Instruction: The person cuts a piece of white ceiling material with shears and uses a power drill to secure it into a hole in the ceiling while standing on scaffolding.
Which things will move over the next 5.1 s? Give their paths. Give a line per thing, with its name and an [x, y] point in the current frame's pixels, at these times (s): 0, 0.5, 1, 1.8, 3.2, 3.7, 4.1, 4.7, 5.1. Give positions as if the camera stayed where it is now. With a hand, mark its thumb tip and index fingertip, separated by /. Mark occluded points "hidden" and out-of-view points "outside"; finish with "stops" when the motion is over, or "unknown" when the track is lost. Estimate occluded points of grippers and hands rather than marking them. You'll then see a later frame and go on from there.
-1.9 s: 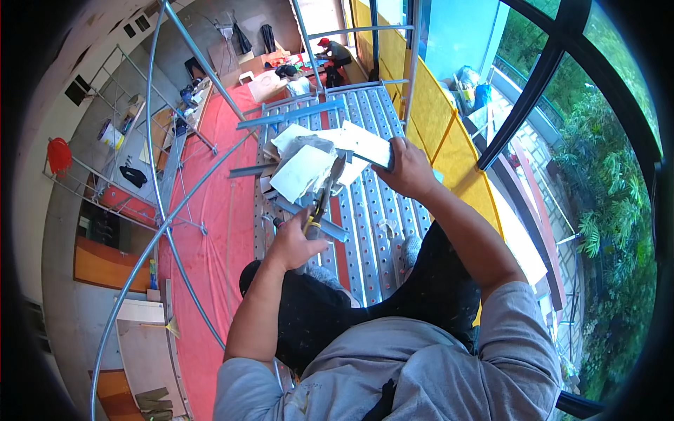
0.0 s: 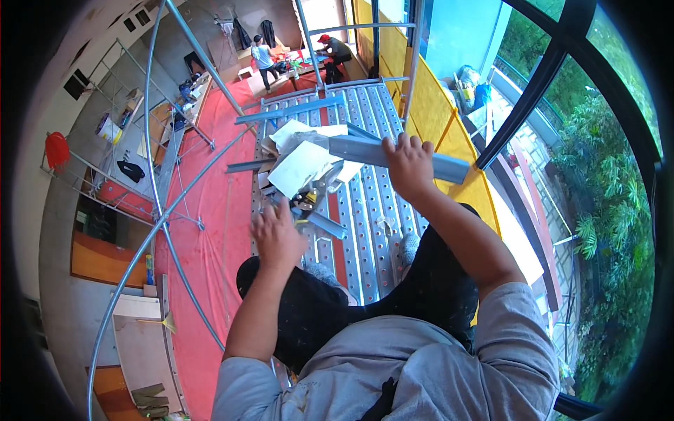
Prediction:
yellow-handled metal shears: [302, 205] [326, 201] [305, 201] [313, 220] [331, 222] stops
short grey metal channel: [398, 157] [366, 143] [376, 138] [398, 138] [389, 150] [388, 159] [385, 165] stops
left hand: [310, 233]/[301, 212] [329, 229]/[321, 206] [315, 227]/[310, 213] [327, 250]/[323, 232] [345, 246]/[339, 239] [346, 245]/[341, 235] [346, 242]/[343, 233] [350, 248]/[337, 234] [344, 249]/[335, 238]
right hand: [392, 156]/[388, 139] [369, 167]/[384, 143] [377, 158]/[390, 132] [394, 145]/[399, 125] [396, 158]/[391, 132] [387, 161]/[377, 145] [383, 165]/[376, 153] stops

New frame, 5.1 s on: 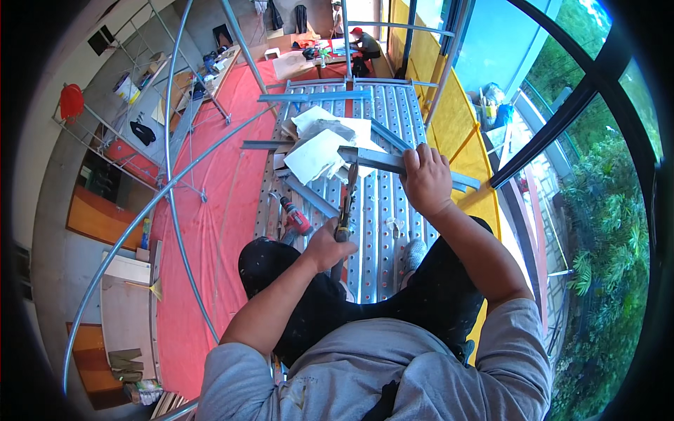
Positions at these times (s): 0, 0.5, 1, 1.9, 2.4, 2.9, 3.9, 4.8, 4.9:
yellow-handled metal shears: [344, 217] [283, 237] [274, 241] [275, 238] [279, 227] [293, 218] [354, 185] [356, 207] [349, 219]
short grey metal channel: [409, 167] [372, 185] [354, 190] [351, 188] [350, 185] [356, 169] [415, 155] [441, 151] [449, 146]
left hand: [355, 244]/[347, 232] [295, 272]/[288, 248] [283, 273]/[275, 248] [283, 265]/[273, 246] [281, 254]/[274, 239] [295, 242]/[279, 225] [353, 207]/[345, 202] [351, 235]/[344, 202] [350, 252]/[352, 222]
right hand: [407, 167]/[408, 154] [371, 177]/[373, 168] [347, 189]/[350, 176] [342, 189]/[348, 174] [346, 179]/[349, 171] [359, 174]/[367, 161] [410, 157]/[416, 146] [438, 143]/[438, 127] [442, 140]/[440, 127]

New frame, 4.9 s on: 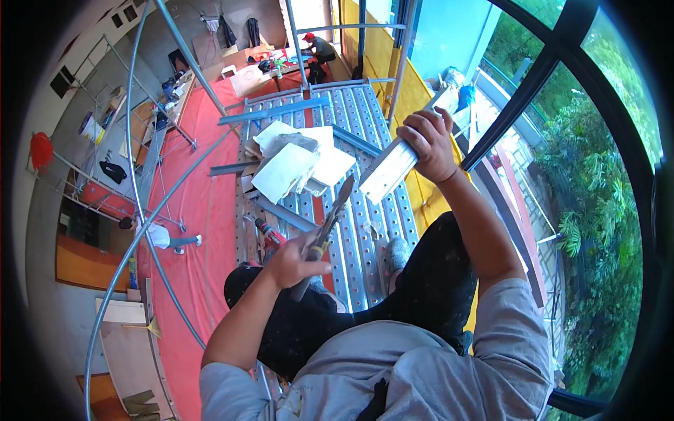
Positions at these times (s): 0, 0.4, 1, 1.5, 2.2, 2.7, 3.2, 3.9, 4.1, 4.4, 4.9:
yellow-handled metal shears: [322, 236] [320, 271] [327, 264] [324, 265] [324, 263] [322, 267] [321, 269] [322, 265] [322, 264] [321, 271] [314, 267]
short grey metal channel: [411, 145] [421, 142] [422, 149] [418, 151] [417, 157] [413, 167] [414, 169] [417, 174] [416, 174] [417, 178] [421, 173]
left hand: [328, 268]/[326, 237] [319, 305]/[320, 259] [330, 294]/[326, 256] [328, 295]/[319, 257] [324, 289]/[311, 260] [319, 289]/[310, 260] [320, 294]/[308, 267] [317, 284]/[309, 265] [319, 289]/[308, 266] [318, 300]/[304, 267] [313, 305]/[292, 259]
right hand: [403, 140]/[399, 128] [412, 132]/[403, 126] [410, 139]/[401, 133] [410, 144]/[397, 141] [408, 155]/[397, 152] [406, 164]/[392, 162] [407, 168]/[393, 165] [408, 173]/[396, 168] [408, 172]/[394, 167] [408, 178]/[395, 173] [413, 169]/[404, 159]

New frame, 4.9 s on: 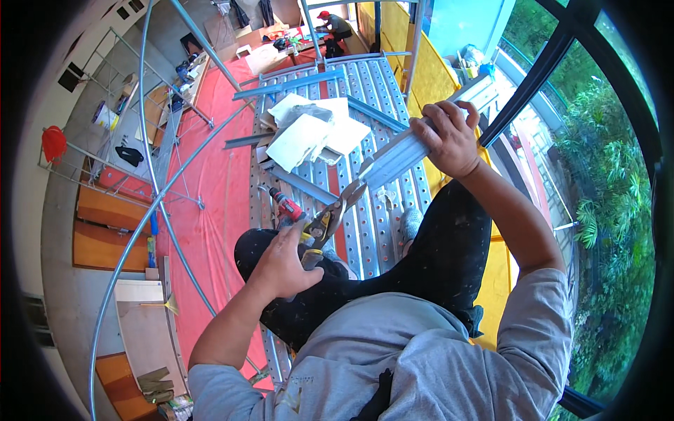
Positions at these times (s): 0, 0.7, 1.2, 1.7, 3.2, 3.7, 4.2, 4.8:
yellow-handled metal shears: [322, 228] [322, 232] [322, 236] [325, 268] [318, 251] [326, 243] [326, 239] [321, 236]
short grey metal channel: [430, 134] [426, 138] [421, 149] [418, 154] [414, 133] [421, 139] [418, 145] [419, 150]
left hand: [319, 267]/[301, 220] [319, 269]/[301, 221] [318, 270]/[307, 226] [308, 307]/[331, 270] [320, 289]/[318, 250] [328, 284]/[309, 228] [327, 277]/[309, 226] [313, 266]/[307, 223]
right hand: [423, 130]/[412, 119] [420, 133]/[408, 124] [418, 142]/[406, 132] [411, 148]/[404, 137] [409, 130]/[394, 130] [416, 135]/[405, 125] [413, 141]/[396, 137] [412, 151]/[396, 145]

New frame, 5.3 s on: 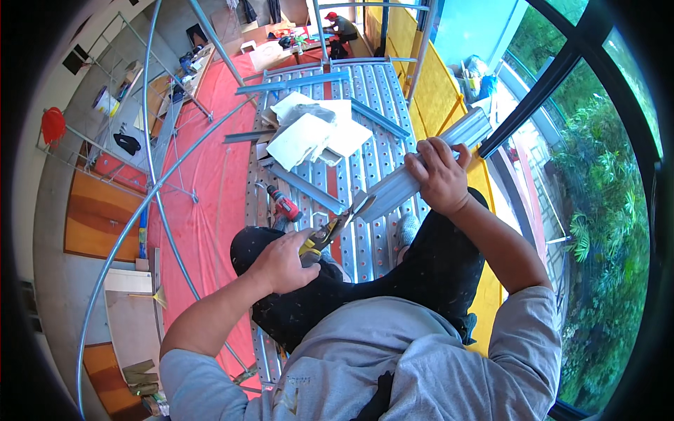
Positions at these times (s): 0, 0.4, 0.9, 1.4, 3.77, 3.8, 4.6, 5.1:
yellow-handled metal shears: [323, 236] [324, 231] [318, 203] [333, 190] [334, 193] [331, 191] [348, 198] [315, 176]
short grey metal channel: [425, 165] [427, 165] [416, 165] [425, 160] [400, 146] [405, 143] [412, 163] [406, 146]
left hand: [316, 263]/[307, 225] [315, 253]/[310, 222] [307, 235]/[290, 194] [325, 217]/[313, 190] [329, 234]/[339, 217] [330, 228]/[336, 211] [333, 240]/[354, 209] [322, 203]/[310, 179]
right hand: [419, 164]/[408, 155] [421, 166]/[409, 154] [415, 166]/[408, 147] [419, 161]/[416, 142] [401, 165]/[389, 150] [401, 165]/[388, 151] [411, 177]/[393, 177] [400, 147]/[387, 148]

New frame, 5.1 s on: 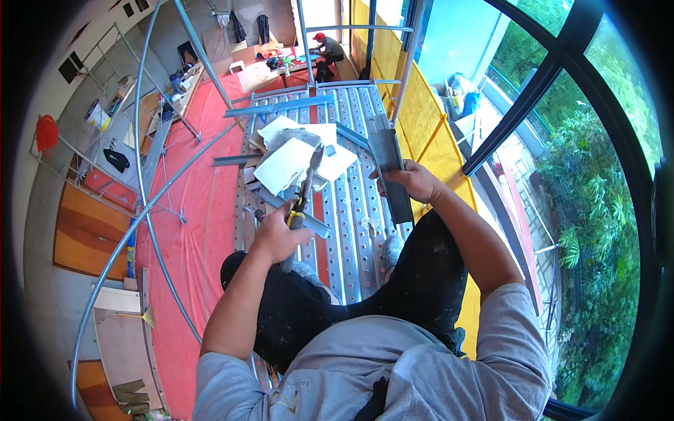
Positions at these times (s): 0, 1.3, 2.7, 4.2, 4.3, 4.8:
yellow-handled metal shears: [301, 202] [322, 221] [322, 219] [323, 241] stops
short grey metal channel: [390, 171] [401, 160] [395, 170] [409, 159] stops
left hand: [308, 229]/[296, 205] [336, 245]/[325, 215] [333, 242]/[324, 216] [326, 267]/[319, 231] [326, 267]/[319, 232] [332, 264]/[325, 244]
right hand: [383, 172]/[371, 174] [395, 163]/[401, 146] [388, 174]/[391, 153] [407, 156]/[395, 143] stops

